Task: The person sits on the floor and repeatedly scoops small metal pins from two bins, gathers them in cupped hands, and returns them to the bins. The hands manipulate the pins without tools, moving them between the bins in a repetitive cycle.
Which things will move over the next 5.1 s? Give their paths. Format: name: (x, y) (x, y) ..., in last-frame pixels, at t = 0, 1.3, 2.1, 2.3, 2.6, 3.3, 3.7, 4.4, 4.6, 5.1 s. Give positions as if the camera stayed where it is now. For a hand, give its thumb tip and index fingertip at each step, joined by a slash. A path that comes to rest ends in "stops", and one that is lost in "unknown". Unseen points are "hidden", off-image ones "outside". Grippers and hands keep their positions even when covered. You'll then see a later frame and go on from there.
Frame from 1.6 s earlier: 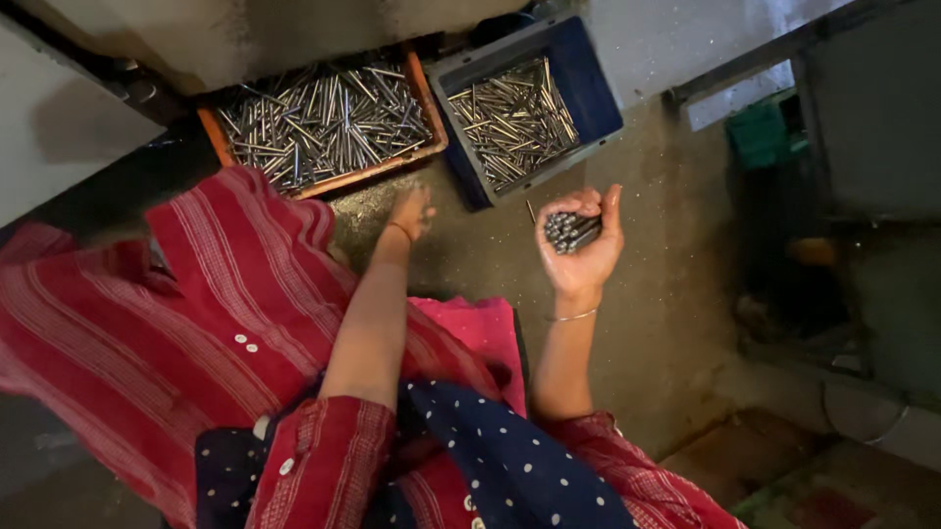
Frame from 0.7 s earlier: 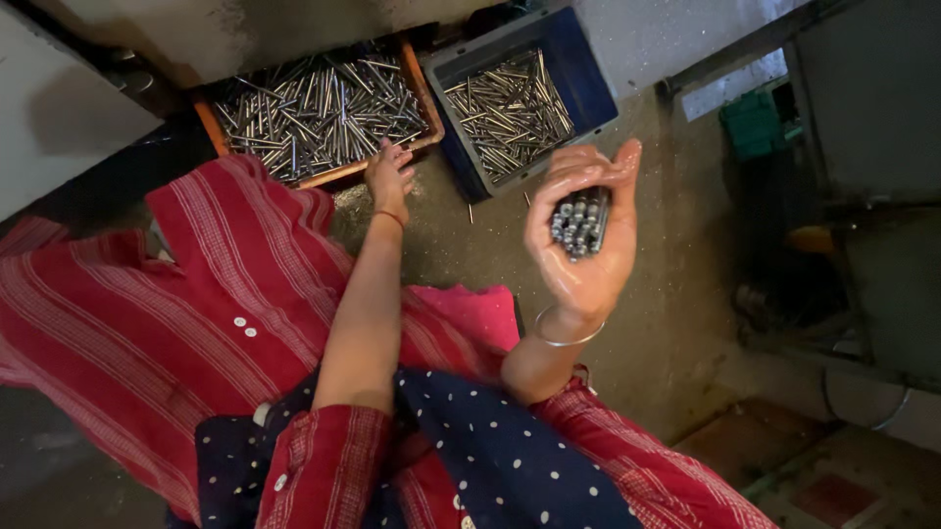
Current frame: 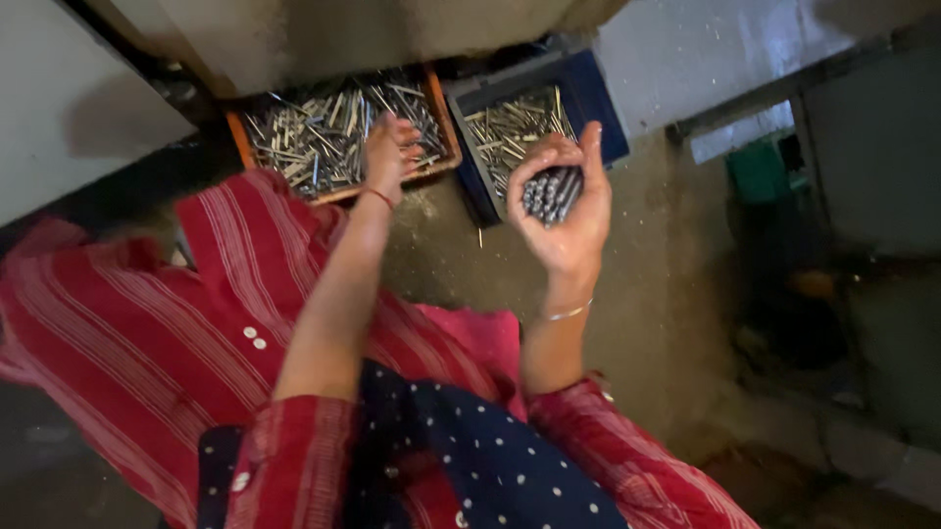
bundle of steel pins: hidden hidden hidden hidden (345, 136) (384, 74) (368, 55) (377, 177) (372, 171) (380, 161)
left hand: (390, 100)/(411, 113) (314, 24)/(322, 24) (327, 17)/(333, 15) (331, 20)/(337, 19) (383, 24)/(394, 34) (296, 55)/(308, 65) outside (295, 98)/(373, 52) (296, 99)/(370, 54) (293, 96)/(361, 50)
right hand: (600, 132)/(581, 160) (364, 122)/(386, 131) (321, 116)/(331, 121) (322, 116)/(325, 122) (329, 123)/(327, 125) (363, 30)/(360, 26) (316, 56)/(341, 40) (313, 171)/(344, 152) (307, 164)/(339, 146) (316, 159)/(347, 141)

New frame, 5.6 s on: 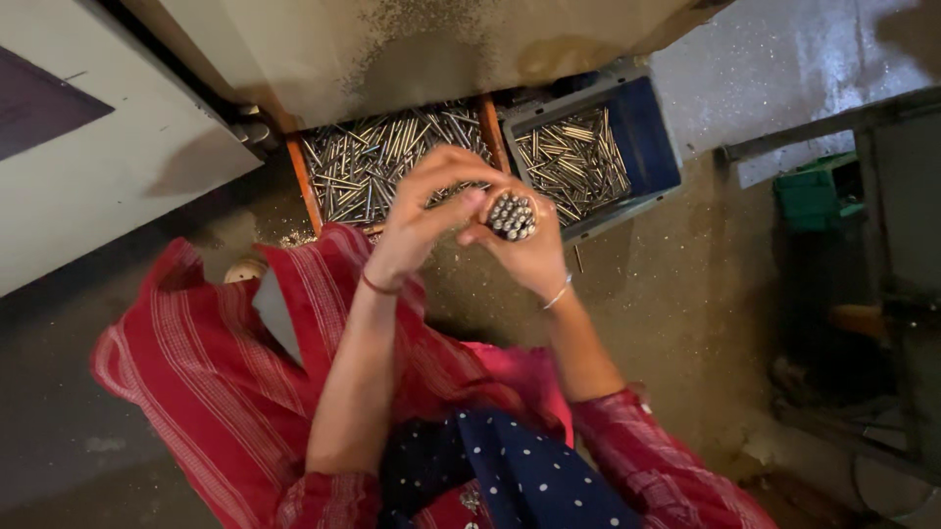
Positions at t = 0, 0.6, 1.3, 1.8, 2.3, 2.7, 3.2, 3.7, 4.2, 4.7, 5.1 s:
bundle of steel pins: (510, 216) (537, 267) (564, 321) (579, 267) (524, 279) (524, 251) (500, 201) (482, 211) (467, 211) (473, 210) (537, 200)
left hand: (471, 192)/(494, 173) (509, 245)/(517, 238) (510, 226)/(503, 231) (517, 185)/(553, 194) (468, 190)/(531, 166) (457, 170)/(525, 142) (435, 126)/(518, 108) (430, 130)/(498, 104) (424, 129)/(494, 103) (413, 128)/(491, 109) (452, 121)/(507, 116)
right hand: (461, 231)/(481, 207) (517, 280)/(509, 259) (554, 307)/(548, 305) (577, 253)/(575, 246) (468, 254)/(495, 248) (464, 239)/(492, 231) (437, 191)/(467, 179) (422, 197)/(450, 184) (410, 193)/(432, 180) (422, 194)/(440, 189) (580, 165)/(580, 163)

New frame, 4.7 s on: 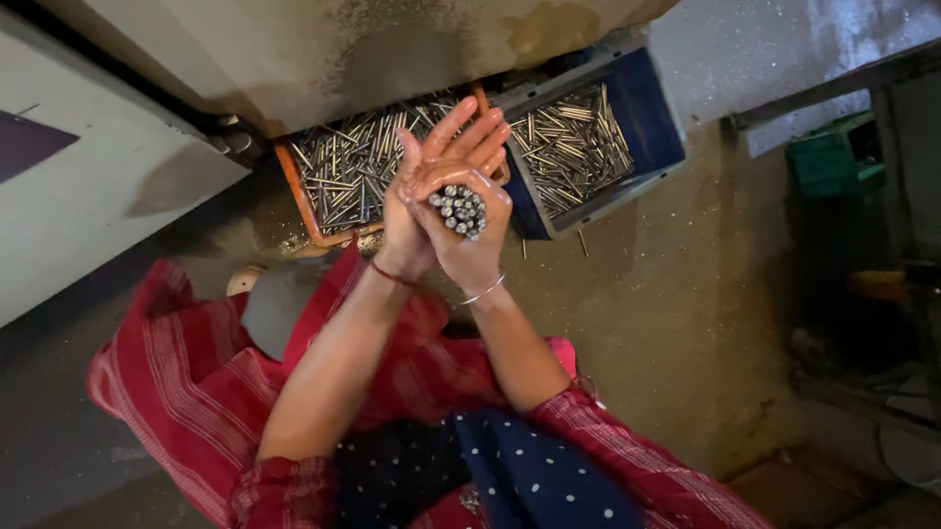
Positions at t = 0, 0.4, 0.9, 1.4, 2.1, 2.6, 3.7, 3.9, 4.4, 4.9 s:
bundle of steel pins: (459, 210) (524, 195) (638, 287) (656, 339) (662, 324) (630, 278) (611, 262) (609, 259) (603, 255) (594, 259)
single steel pin: hidden hidden hidden hidden hidden hidden (585, 269) (525, 254) (479, 242) hidden
left hand: (390, 130)/(471, 102) (429, 119)/(489, 107) (596, 171)/(680, 202) (507, 164)/(541, 163) (333, 170)/(321, 154) (614, 293)/(615, 274) (577, 317)/(592, 302) (480, 209)/(479, 192) (487, 221)/(471, 222) (530, 165)/(589, 190)
right hand: (405, 197)/(422, 191) (567, 156)/(567, 153) (710, 248)/(700, 214) (733, 295)/(713, 269) (735, 279)/(714, 256) (686, 233)/(692, 232) (661, 227)/(669, 209) (659, 225)/(670, 209) (649, 222)/(660, 209) (636, 227)/(643, 210)

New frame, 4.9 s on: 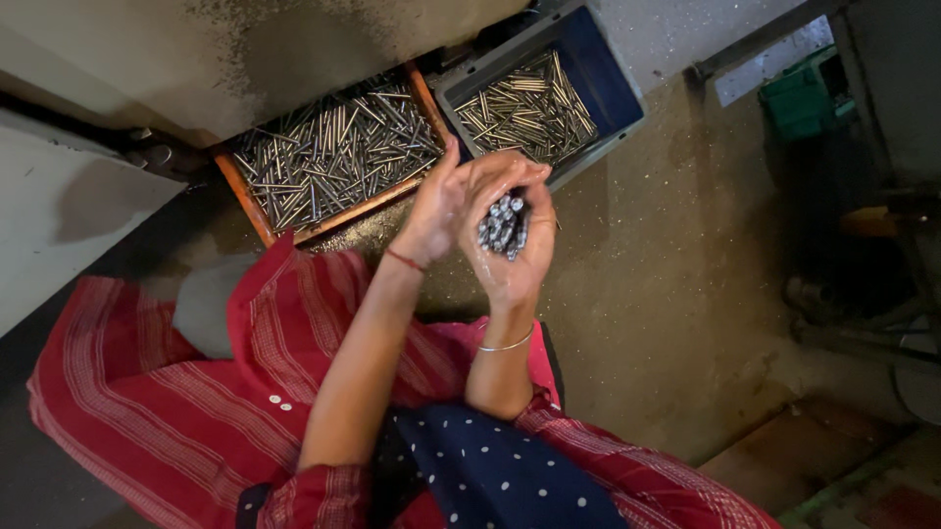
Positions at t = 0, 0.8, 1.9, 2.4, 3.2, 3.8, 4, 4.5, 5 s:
bundle of steel pins: (503, 225) (482, 243) (482, 241) (487, 246) (452, 245) (515, 186) (493, 201) (471, 221) hidden
left hand: (446, 139)/(518, 158) (435, 155)/(510, 160) (434, 165)/(493, 172) (432, 159)/(475, 169) (416, 145)/(472, 156) (255, 93)/(265, 91) (265, 95)/(274, 92) (269, 105)/(274, 97) (257, 103)/(262, 97)
right hand: (538, 186)/(545, 167) (511, 192)/(501, 175) (507, 188)/(502, 178) (498, 177)/(493, 177) (471, 170)/(460, 166) (519, 162)/(525, 158) (502, 174)/(504, 166) (480, 179)/(476, 163) (516, 94)/(513, 90)

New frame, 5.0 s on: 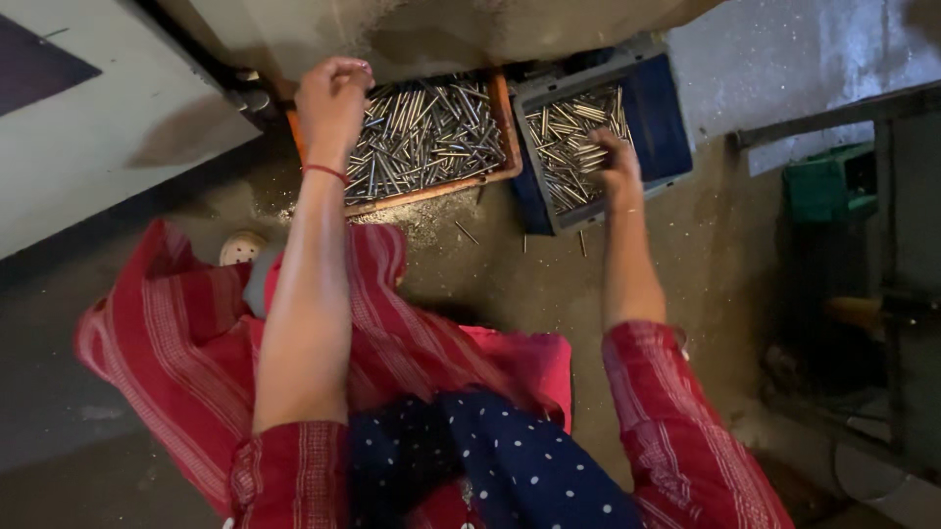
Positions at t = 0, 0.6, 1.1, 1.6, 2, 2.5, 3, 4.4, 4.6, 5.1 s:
bundle of steel pins: hidden hidden hidden hidden hidden (435, 123) hidden (449, 100) (448, 111) (522, 258)
left hand: (360, 72)/(365, 66) (388, 57)/(389, 47) (403, 56)/(402, 48) (401, 59)/(400, 50) (402, 64)/(399, 55) (409, 65)/(407, 59) (414, 66)/(413, 60) (350, 28)/outside (343, 23)/outside (377, 153)/(501, 95)
right hand: (596, 123)/(592, 118) (392, 102)/(429, 97) (394, 79)/(434, 95) (388, 58)/(414, 81) (404, 52)/(403, 73) (431, 69)/(433, 74) (404, 82)/(401, 87) (438, 74)/(467, 64) (415, 88)/(453, 89) (451, 244)/(495, 222)

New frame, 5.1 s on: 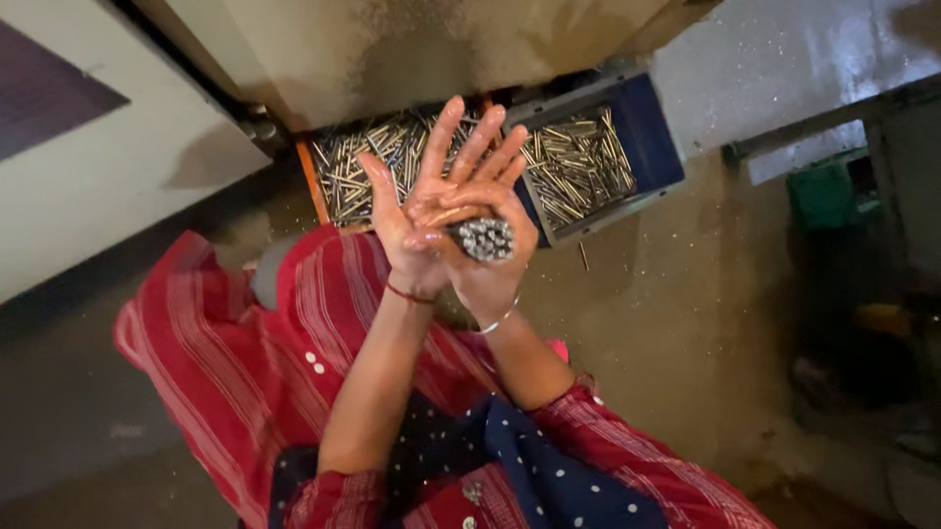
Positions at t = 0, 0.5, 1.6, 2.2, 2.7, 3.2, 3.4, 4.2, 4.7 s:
bundle of steel pins: (482, 238) (529, 337) (530, 366) (515, 369) (542, 330) (549, 295) (560, 319) (554, 319) (544, 308)
left hand: (354, 156)/(460, 101) (399, 220)/(520, 172) (413, 235)/(538, 198) (411, 241)/(514, 215) (416, 224)/(505, 179) (491, 219)/(571, 206) (519, 239)/(571, 217) (512, 244)/(551, 225) (507, 240)/(547, 225)
right hand: (418, 228)/(455, 206) (450, 324)/(483, 315) (450, 365)/(497, 342) (449, 365)/(468, 340) (618, 301)/(564, 296) (590, 235)/(579, 219) (605, 237)/(590, 234) (596, 224)/(573, 251) (583, 215)/(568, 245)

